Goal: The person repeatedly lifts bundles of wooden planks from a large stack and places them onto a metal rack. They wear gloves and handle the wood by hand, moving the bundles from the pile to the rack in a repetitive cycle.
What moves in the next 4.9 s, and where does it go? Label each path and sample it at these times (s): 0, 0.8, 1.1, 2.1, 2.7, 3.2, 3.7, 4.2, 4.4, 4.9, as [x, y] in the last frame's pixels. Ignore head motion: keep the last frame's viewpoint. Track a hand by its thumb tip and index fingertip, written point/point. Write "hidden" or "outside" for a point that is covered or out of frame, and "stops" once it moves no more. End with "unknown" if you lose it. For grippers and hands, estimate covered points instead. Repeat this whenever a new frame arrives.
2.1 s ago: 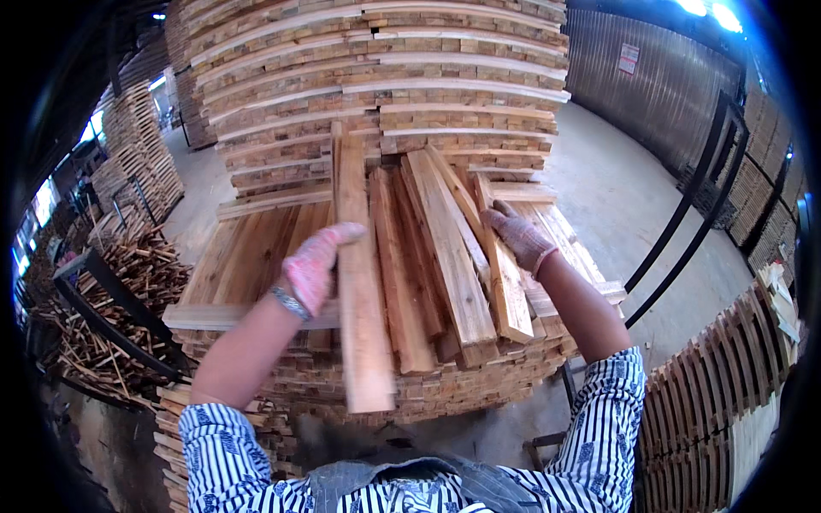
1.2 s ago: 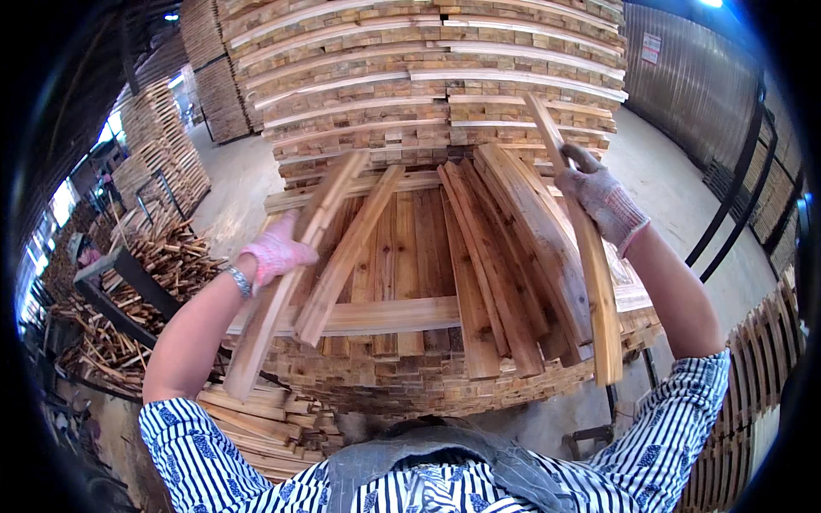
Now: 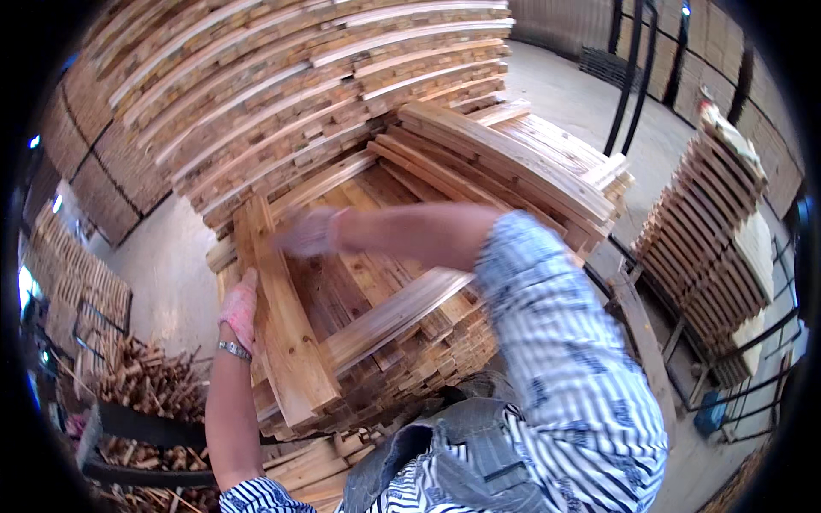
pale wooden plank: [264, 318] [262, 317] [246, 329] [213, 327] stops
light wooden plank: [513, 154] [513, 154] [513, 154] [493, 148] [396, 207] [307, 290] [293, 307] stops
reddish wooden plank: [415, 199] [331, 282] [308, 303] [253, 325] stops
brown wooden planks: hidden hidden hidden [424, 189] [424, 189] [424, 189] [424, 189] [461, 196] [452, 196] [316, 297]
left hand: [243, 278]/[249, 278] [256, 273]/[256, 280] [244, 284]/[245, 288] [240, 284]/[214, 277] [247, 284]/[223, 276] [242, 282]/[223, 278] [231, 290]/[213, 280] [243, 284]/[223, 278] stops
right hand: [292, 263]/[275, 243] [310, 264]/[307, 258] [277, 295]/[275, 278] [435, 173]/[432, 124] [362, 204]/[362, 166] [267, 284]/[276, 259] [287, 267]/[307, 227] [446, 192]/[445, 159] [416, 185]/[418, 160] [272, 257]/[287, 241]

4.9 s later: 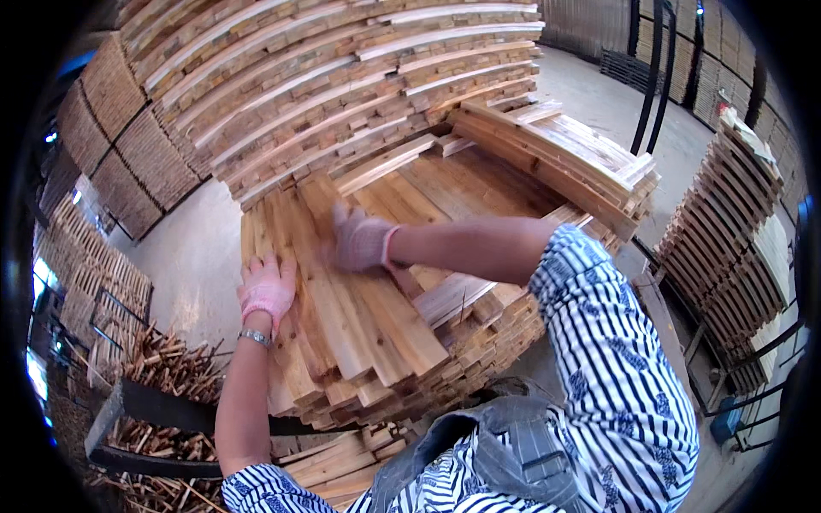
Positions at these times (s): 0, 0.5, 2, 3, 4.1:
brown wooden planks: [375, 276] [392, 265] [382, 273] stops
tan wooden plank: [545, 160] [545, 160] [544, 152] [419, 249] [411, 249]
dark brown wooden plank: [554, 151] [554, 151] [554, 151] [554, 151] [437, 231]
right hand: [328, 235]/[344, 221] [344, 215]/[362, 207] [484, 153]/[469, 129] [385, 239]/[380, 209] [383, 192]/[398, 181]

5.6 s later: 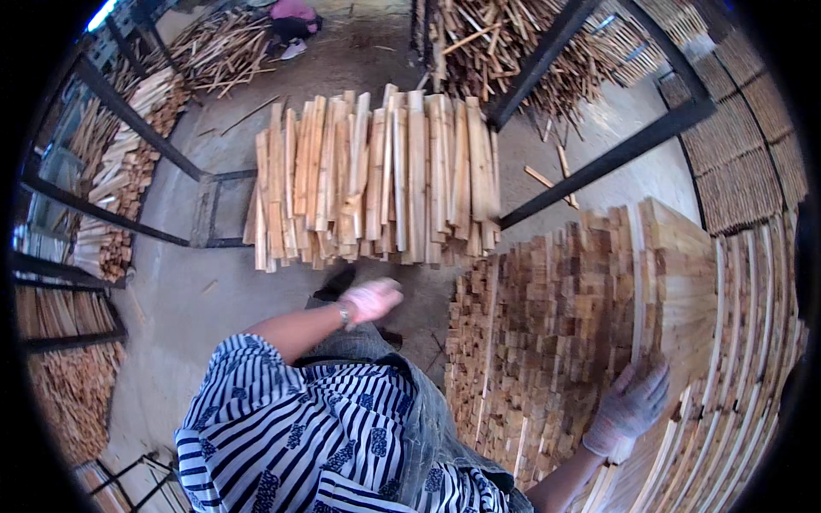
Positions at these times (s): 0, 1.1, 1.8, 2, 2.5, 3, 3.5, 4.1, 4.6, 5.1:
bundle of wooden planks: [280, 180] [271, 182] [274, 177] [272, 177] [265, 168] [249, 172] [271, 131] [524, 252] [701, 366] hidden
left hand: [398, 299]/[393, 288] [274, 178]/[259, 193] [266, 181]/[269, 188] [265, 183]/[269, 189] [254, 205]/[264, 216] [246, 226]/[252, 234] [239, 179]/[252, 178] [390, 323]/[426, 300] [643, 435]/[702, 325] unknown
right hand: [637, 367]/[667, 363] [326, 260]/[329, 270] [276, 223]/[284, 237] [264, 212]/[286, 226] [266, 203]/[276, 209] [256, 220]/[282, 228] [238, 172]/[293, 152] [371, 383]/[477, 376] [554, 465]/[645, 483] unknown

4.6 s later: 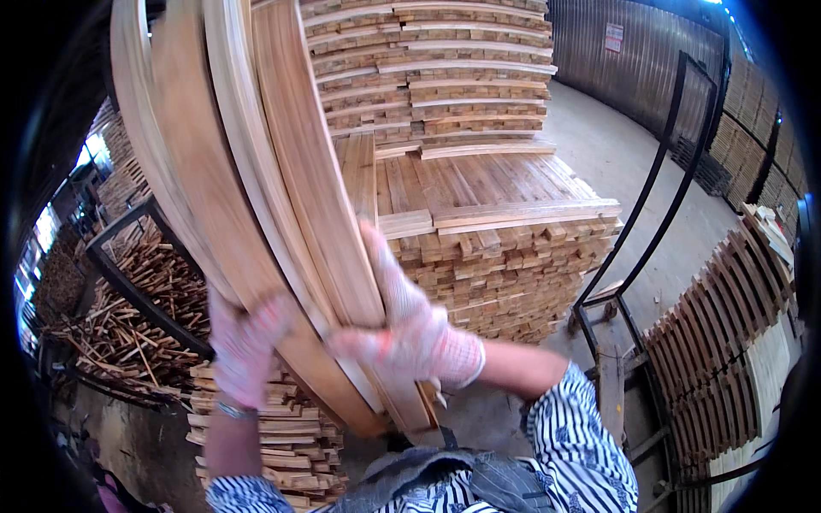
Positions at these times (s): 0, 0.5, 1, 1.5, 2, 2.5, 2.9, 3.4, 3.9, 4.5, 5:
bundle of wooden planks: [276, 212] [266, 51] [302, 64] [476, 181] [531, 196] [521, 204] [517, 200] hidden hidden hidden hidden
orange-brown wooden planks: hidden hidden hidden hidden hidden hidden [480, 193] [422, 200] [402, 185] [389, 194] [386, 191]
left hand: [274, 293]/[229, 242] [244, 44]/[241, 31] [295, 100]/[268, 70] [450, 132]/[459, 146] [516, 156]/[516, 169] [519, 173]/[486, 174] [491, 178]/[479, 189] [430, 190]/[408, 184] [409, 184]/[388, 157] [403, 176]/[379, 157] [469, 165]/[463, 172]
right hand: [332, 353]/[375, 225] [254, 61]/[311, 18] [301, 111]/[341, 68] [479, 132]/[461, 140] [544, 171]/[552, 162] [541, 170]/[551, 153] [532, 167]/[531, 144] [474, 192]/[472, 170] [514, 126]/[502, 123] [492, 189]/[495, 166] [499, 172]/[509, 156]

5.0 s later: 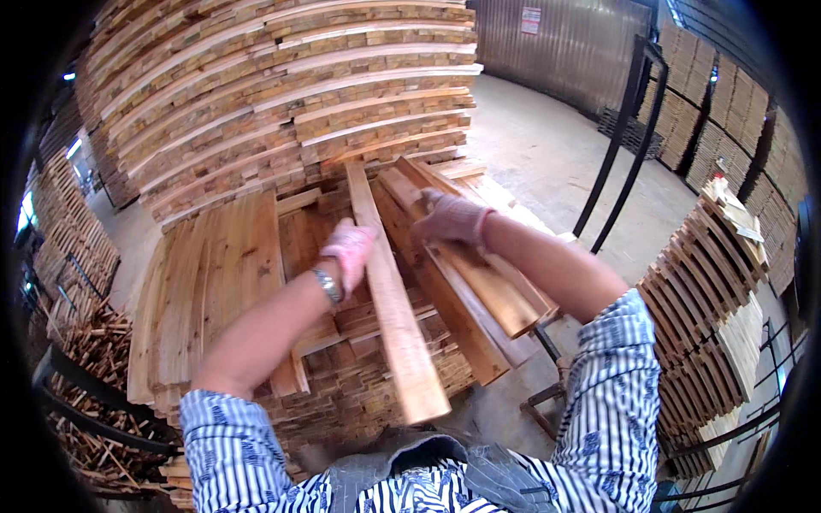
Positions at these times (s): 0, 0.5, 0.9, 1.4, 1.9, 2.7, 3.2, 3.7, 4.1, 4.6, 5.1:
long pale wooden plank: [389, 289] [229, 335] [221, 342] [225, 341] [229, 339] [229, 339] [223, 336] stops
smooth brown wooden plank: [436, 282] [309, 286] [302, 288] stops
knotty tan wooden plank: hidden hidden [439, 291] [466, 272] [440, 270] [340, 279] [327, 282] stops
pair of brown wooden planks: hidden hidden hidden hidden [447, 208] [447, 208] [472, 239] [453, 246] [450, 247] [441, 258] [428, 282]
thin pale wooden plank: hidden hidden hidden hidden hidden hidden hidden hidden hidden [466, 241] [475, 261]
left hand: [374, 224]/[368, 231] [248, 293]/[227, 264] [236, 294]/[222, 265] [239, 295]/[224, 267] [244, 294]/[224, 264] [252, 295]/[232, 264] [241, 297]/[227, 267] stops
right hand: [413, 235]/[425, 201] [279, 259]/[301, 235] [370, 251]/[378, 208] [441, 269]/[426, 234] [425, 270]/[425, 232] [325, 256]/[321, 248] [444, 235]/[462, 191] [434, 259]/[441, 218] [444, 253]/[447, 202] [421, 246]/[436, 181] [417, 265]/[437, 224]

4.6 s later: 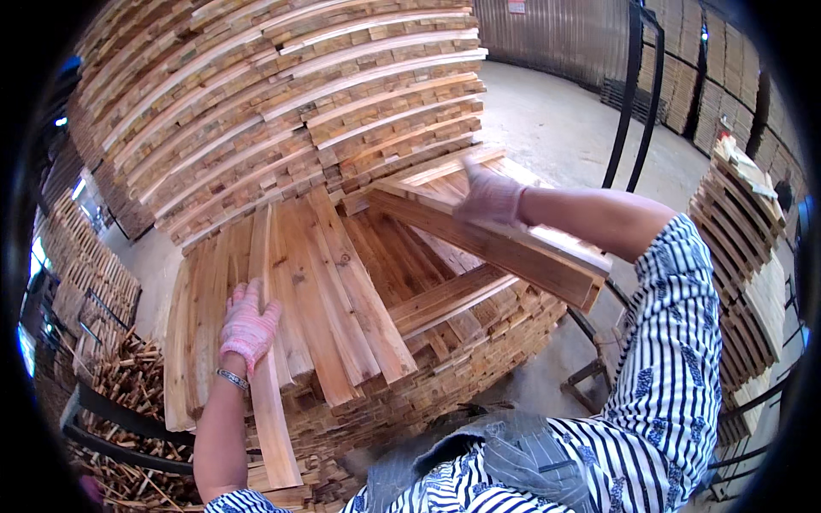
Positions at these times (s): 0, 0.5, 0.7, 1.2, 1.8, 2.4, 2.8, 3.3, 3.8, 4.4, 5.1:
long pale wooden plank: [260, 353] [262, 349] [264, 350] [264, 349] [271, 346] [263, 315] [272, 348] [268, 349] [264, 353] [264, 362] [230, 391]
pair of brown wooden planks: [481, 244] [469, 270] [474, 272] [474, 272] [474, 272] [483, 258] [460, 258] [385, 267] [376, 261] [376, 261] hidden
thin pale wooden plank: [500, 224] [511, 244] [508, 242] [496, 224] [504, 197] [489, 193] [489, 193] [489, 193] [476, 209] [421, 248] hidden
left hand: [272, 304]/[250, 279] [275, 306]/[254, 280] [277, 305]/[256, 279] [275, 305]/[254, 280] [283, 303]/[264, 277] [274, 308]/[253, 282] [287, 303]/[264, 278] [280, 306]/[259, 280] [277, 311]/[255, 283] [264, 305]/[249, 278] [286, 427]/[256, 411]
right hand: [457, 234]/[462, 169] [454, 255]/[467, 211] [458, 231]/[464, 200] [447, 215]/[444, 199] [469, 195]/[473, 176] [431, 247]/[448, 218] [434, 259]/[438, 225] [353, 252]/[365, 232] [449, 209]/[460, 190] [387, 231]/[400, 211] [386, 213]/[388, 195]

